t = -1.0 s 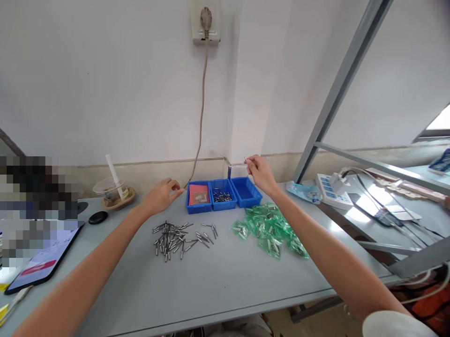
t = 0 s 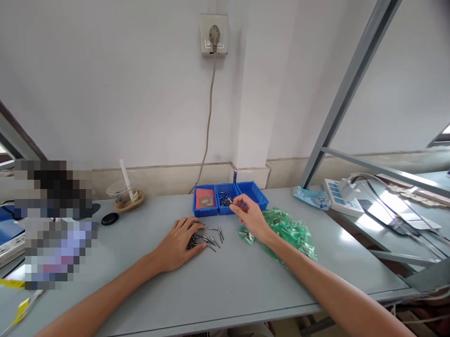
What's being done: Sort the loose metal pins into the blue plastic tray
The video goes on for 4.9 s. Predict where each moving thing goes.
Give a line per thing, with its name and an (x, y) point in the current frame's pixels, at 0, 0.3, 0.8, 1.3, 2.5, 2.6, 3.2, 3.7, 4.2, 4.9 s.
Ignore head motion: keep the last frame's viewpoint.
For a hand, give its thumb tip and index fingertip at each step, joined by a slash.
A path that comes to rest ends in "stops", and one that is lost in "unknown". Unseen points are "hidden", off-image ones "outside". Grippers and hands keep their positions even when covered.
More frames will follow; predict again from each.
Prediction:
pile of loose metal pins: (196, 239) (199, 236) (194, 233) (194, 233) (193, 233) (193, 233) (194, 232) (190, 231) (192, 232) (195, 235)
silver metal pin: hidden hidden hidden hidden (216, 230) (216, 230) (226, 213) (232, 208) (225, 209) (229, 205)
left hand: (204, 244)/(205, 231) (206, 240)/(204, 235) (200, 236)/(200, 232) (200, 235)/(200, 232) (199, 235)/(200, 232) (199, 235)/(200, 232) (199, 235)/(201, 229) (197, 232)/(200, 224) (197, 233)/(200, 229) (200, 237)/(203, 231)
right hand: (231, 205)/(235, 207) (233, 202)/(232, 208) (230, 211)/(234, 213) (237, 199)/(240, 213) (225, 232)/(224, 234) (226, 232)/(224, 234) (227, 215)/(228, 211) (233, 207)/(230, 210) (226, 215)/(227, 212) (229, 208)/(229, 211)

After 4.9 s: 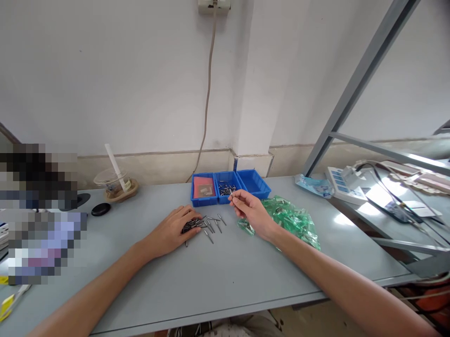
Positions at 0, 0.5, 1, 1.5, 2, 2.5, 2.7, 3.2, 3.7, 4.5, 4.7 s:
silver metal pin: hidden hidden hidden (220, 220) (222, 204) (226, 202) (229, 196) (235, 191) (233, 199) hidden hidden
silver metal pin: hidden hidden hidden (229, 242) (229, 242) (229, 242) (229, 242) (229, 242) (229, 242) (216, 240) (220, 232)
right hand: (232, 198)/(231, 200) (229, 202)/(233, 205) (237, 190)/(233, 195) (227, 219)/(228, 223) (232, 204)/(227, 208) (230, 203)/(231, 204) (232, 198)/(230, 202) (234, 196)/(234, 200) (232, 196)/(235, 205) (223, 234)/(223, 232) (222, 231)/(224, 233)

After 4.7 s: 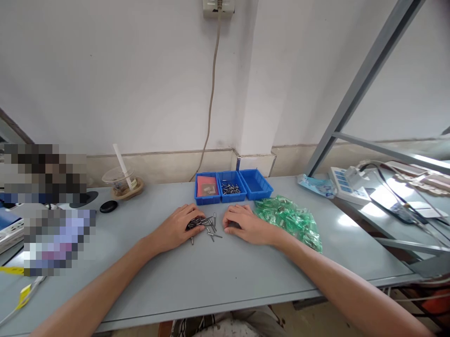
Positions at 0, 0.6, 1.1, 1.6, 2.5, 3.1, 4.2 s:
pile of loose metal pins: (199, 224) (201, 223) (204, 227) (200, 227) (212, 229) (207, 230) (207, 224)
silver metal pin: (224, 227) (225, 205) (230, 198) (231, 199) (233, 193) (233, 194) (228, 195)
left hand: (204, 226)/(206, 220) (205, 229)/(208, 218) (213, 242)/(220, 222) (205, 248)/(211, 220) (221, 234)/(221, 215) (214, 228)/(213, 228) (210, 226)/(216, 217)
right hand: (225, 228)/(227, 231) (230, 207)/(227, 208) (234, 204)/(231, 207) (232, 205)/(230, 208) (234, 198)/(234, 200) (234, 198)/(234, 200) (232, 198)/(237, 206)

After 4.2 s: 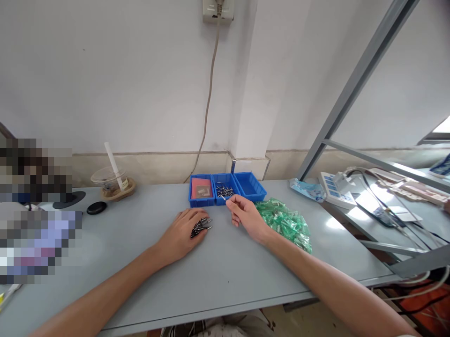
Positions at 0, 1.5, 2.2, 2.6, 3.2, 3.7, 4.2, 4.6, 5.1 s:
silver metal pin: hidden (214, 223) (223, 210) (223, 209) (227, 204) (224, 201) (229, 195) (225, 204) (228, 199)
left hand: (204, 229)/(209, 219) (204, 229)/(206, 228) (204, 228)/(212, 226) (204, 228)/(213, 225) (204, 229)/(213, 225) (204, 229)/(213, 225) (205, 229)/(212, 222) stops
right hand: (226, 200)/(231, 209) (219, 221)/(222, 221) (222, 208)/(225, 205) (225, 202)/(233, 206) (230, 197)/(234, 205) (226, 202)/(225, 202) (228, 200)/(231, 203) (224, 207)/(229, 208) (229, 201)/(226, 204)

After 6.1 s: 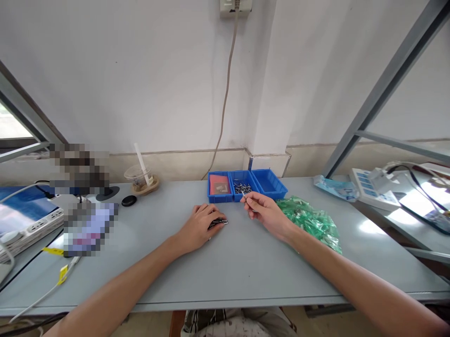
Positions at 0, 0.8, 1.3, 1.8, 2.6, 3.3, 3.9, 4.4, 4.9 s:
silver metal pin: hidden hidden hidden hidden hidden hidden (229, 223) (235, 208) (240, 204)
right hand: (246, 198)/(243, 202) (244, 201)/(248, 202) (247, 198)/(246, 208) (244, 202)/(249, 203) (248, 197)/(251, 201) (246, 197)/(242, 194) (234, 221)/(235, 223) (239, 204)/(245, 207) (241, 199)/(246, 203)

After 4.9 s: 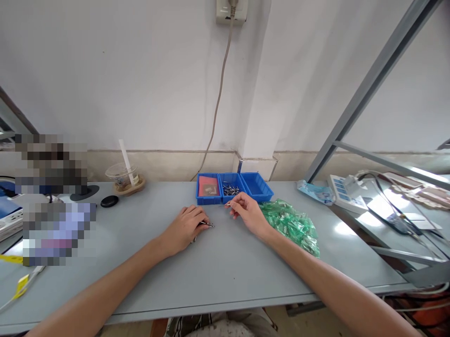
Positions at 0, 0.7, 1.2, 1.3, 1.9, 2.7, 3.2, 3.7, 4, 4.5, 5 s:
silver metal pin: (227, 206) (228, 206) (232, 196) (232, 198) (233, 199) (231, 199) (229, 202) (230, 198) (236, 194) (230, 201) (234, 195)

